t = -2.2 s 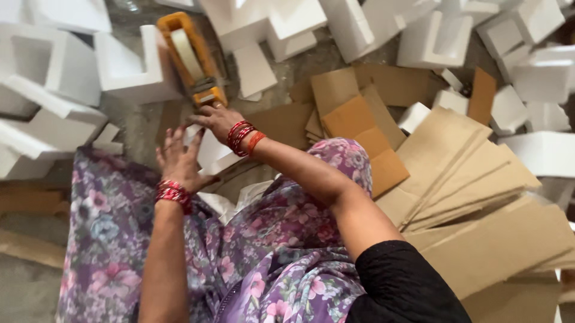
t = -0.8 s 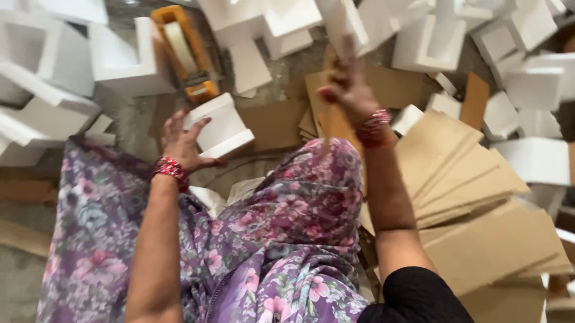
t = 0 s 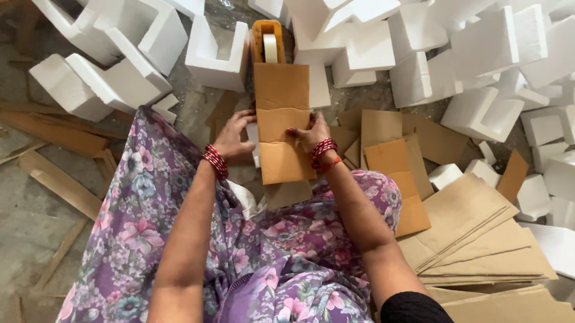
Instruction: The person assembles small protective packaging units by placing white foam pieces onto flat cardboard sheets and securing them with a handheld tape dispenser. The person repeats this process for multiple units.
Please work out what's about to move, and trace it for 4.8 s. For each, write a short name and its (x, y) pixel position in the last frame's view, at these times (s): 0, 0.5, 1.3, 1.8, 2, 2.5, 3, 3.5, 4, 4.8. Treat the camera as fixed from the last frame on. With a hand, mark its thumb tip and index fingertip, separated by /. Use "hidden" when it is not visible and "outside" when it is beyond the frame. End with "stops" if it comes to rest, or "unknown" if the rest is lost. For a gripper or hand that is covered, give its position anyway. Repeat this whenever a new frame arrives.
white U-shaped foam piece: (254, 144) (251, 148) (278, 141) (277, 142) (278, 141) (277, 137) (278, 139) (278, 141) (266, 144) (261, 153)
orange creased cardboard sheet: (283, 124) (275, 127) (276, 142) (276, 141) (276, 140) (277, 136) (278, 138) (277, 140) (265, 143) (262, 153)
tan cardboard strip: (288, 193) (288, 193) (288, 193) (288, 193) (288, 193) (288, 193) (281, 181) (281, 183) (272, 188) (259, 196)
left hand: (257, 144)/(260, 116) (258, 130)/(248, 116) (265, 127)/(252, 124) (269, 122)/(254, 106) (268, 121)/(260, 107) (268, 120)/(263, 109) (268, 123)/(263, 112) (271, 123)/(265, 112) (260, 128)/(265, 115) (251, 137)/(262, 123)
right hand: (288, 129)/(305, 116) (286, 126)/(284, 120) (282, 131)/(294, 137) (284, 134)/(296, 136) (285, 134)/(288, 132) (299, 117)/(301, 98) (289, 124)/(292, 110) (313, 184)/(310, 180) (287, 167)/(295, 148) (284, 118)/(286, 111)

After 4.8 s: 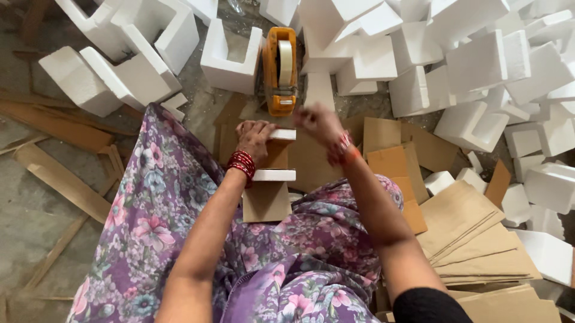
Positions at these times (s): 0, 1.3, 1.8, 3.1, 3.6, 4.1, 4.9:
white U-shaped foam piece: (272, 156) (277, 156) (279, 155) (277, 162) (277, 161) (277, 155) (291, 149)
orange creased cardboard sheet: (276, 156) (280, 154) (283, 156) (279, 161) (280, 161) (279, 155) (289, 148)
tan cardboard strip: (267, 199) (269, 198) (272, 199) (272, 205) (270, 206) (271, 199) (282, 193)
left hand: (263, 141)/(275, 127) (270, 140)/(279, 127) (273, 143)/(279, 128) (262, 147)/(279, 134) (262, 144)/(279, 133) (260, 140)/(275, 126) (273, 132)/(278, 119)
right hand: (297, 123)/(298, 117) (290, 158)/(290, 157) (288, 142)/(298, 134) (274, 127)/(277, 120) (291, 126)/(290, 119) (279, 140)/(289, 123) (285, 86)/(288, 92)

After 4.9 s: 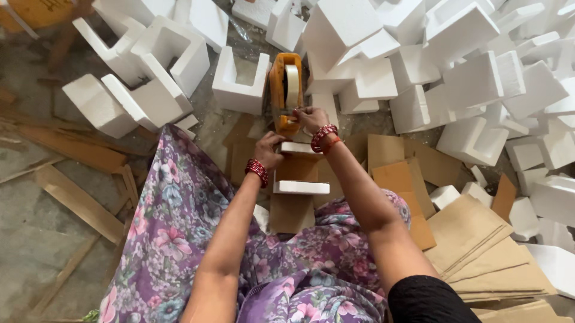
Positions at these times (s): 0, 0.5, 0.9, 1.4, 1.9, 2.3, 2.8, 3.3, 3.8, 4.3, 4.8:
white U-shaped foam piece: (300, 169) (305, 169) (304, 168) (301, 164) (304, 178) (307, 176) (304, 182) (302, 184) (297, 175) (294, 170) (287, 176)
orange creased cardboard sheet: (298, 168) (291, 170) (291, 168) (291, 165) (303, 178) (303, 176) (303, 181) (300, 183) (300, 183) (293, 176) (286, 176)
tan cardboard strip: (292, 212) (294, 211) (293, 209) (294, 207) (296, 218) (298, 217) (295, 220) (293, 221) (305, 206) (296, 201) hidden
left hand: (283, 152)/(287, 140) (283, 154)/(294, 139) (281, 153)/(293, 139) (285, 150)/(288, 136) (293, 166)/(290, 155) (295, 164)/(292, 154) (293, 166)/(290, 153) (280, 170)/(276, 156) (293, 172)/(261, 159) (280, 180)/(267, 148) (273, 159)/(286, 145)
right hand: (294, 109)/(296, 115) (298, 165)/(297, 169) (293, 167)/(293, 166) (294, 163)/(293, 158) (292, 126)/(291, 133) (291, 132)/(293, 133) (298, 159)/(302, 151) (307, 168)/(307, 155) (304, 172)/(317, 168) (314, 169)/(310, 166) (300, 161)/(294, 145)

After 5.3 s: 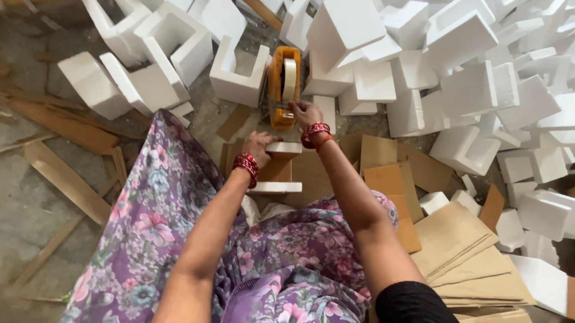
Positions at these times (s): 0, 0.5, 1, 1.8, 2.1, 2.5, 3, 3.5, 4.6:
white U-shaped foam piece: (279, 168) (280, 167) (278, 168) (280, 179) (280, 174) (279, 177) (281, 184) (285, 174) (304, 175)
orange creased cardboard sheet: (277, 169) (280, 168) (278, 169) (279, 179) (280, 174) (279, 177) (281, 184) (282, 174) (291, 176)
left hand: (267, 155)/(281, 140) (266, 153)/(281, 140) (263, 155)/(280, 144) (262, 166)/(279, 152) (270, 159)/(283, 148) (265, 160)/(285, 149) (265, 166)/(280, 156) (266, 158)/(274, 143) (286, 158)/(294, 144)
right hand: (290, 104)/(294, 105) (299, 165)/(297, 168) (292, 158)/(299, 150) (289, 123)/(287, 131) (285, 127)/(286, 129) (285, 149)/(289, 147) (292, 174)/(297, 149) (309, 130)/(315, 121) (295, 174)/(296, 178)

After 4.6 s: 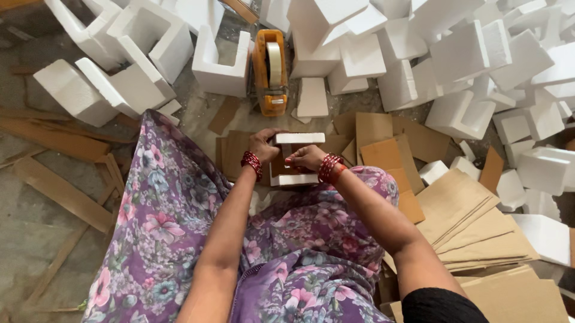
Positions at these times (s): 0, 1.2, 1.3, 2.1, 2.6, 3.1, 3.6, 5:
white U-shaped foam piece: (297, 160) (299, 170) (299, 170) (300, 165) (293, 167) (284, 156) (290, 153) (284, 162)
orange creased cardboard sheet: (285, 162) (295, 170) (296, 170) (295, 166) (292, 169) (286, 161) (290, 159) (283, 160)
left hand: (277, 146)/(284, 131) (286, 158)/(283, 144) (286, 157)/(283, 143) (287, 157)/(281, 138) (278, 151)/(274, 140) (268, 144)/(274, 131) (274, 142)/(272, 128) (269, 152)/(273, 139)
right hand: (288, 161)/(290, 164) (280, 113)/(279, 119) (280, 115)/(280, 117) (282, 138)/(291, 136) (289, 154)/(290, 140) (310, 116)/(311, 107) (283, 98)/(286, 100) (285, 180)/(280, 178)

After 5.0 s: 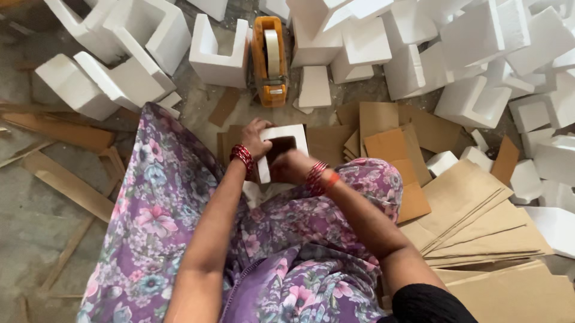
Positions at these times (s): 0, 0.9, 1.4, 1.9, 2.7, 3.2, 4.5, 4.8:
white U-shaped foam piece: (283, 151) (289, 162) (292, 182) (285, 180) (403, 106) hidden hidden hidden
orange creased cardboard sheet: (282, 149) (288, 164) (292, 188) (284, 183) (416, 123) hidden hidden hidden
tan cardboard strip: hidden (285, 138) (283, 157) (282, 155) (393, 77) hidden hidden hidden
white U-shaped foam piece: (322, 12) (322, 12) (322, 12) (322, 12) (322, 12) (322, 12) (361, 100) (330, 119)
tan cardboard strip: hidden (262, 142) (262, 142) (262, 142) (262, 142) (288, 148) (291, 142) (276, 143)
left hand: (267, 141)/(272, 127) (272, 154)/(273, 140) (277, 183)/(281, 170) (268, 175)/(267, 161) (221, 149)/(221, 146) (240, 153)/(230, 138) (266, 171)/(270, 125) (263, 171)/(253, 133)
right hand: (285, 169)/(279, 167) (273, 133)/(282, 132) (283, 144)/(287, 134) (294, 138)/(297, 130) (411, 127)/(408, 117) (394, 33)/(400, 28) (349, 118)/(358, 101) (310, 141)/(318, 115)

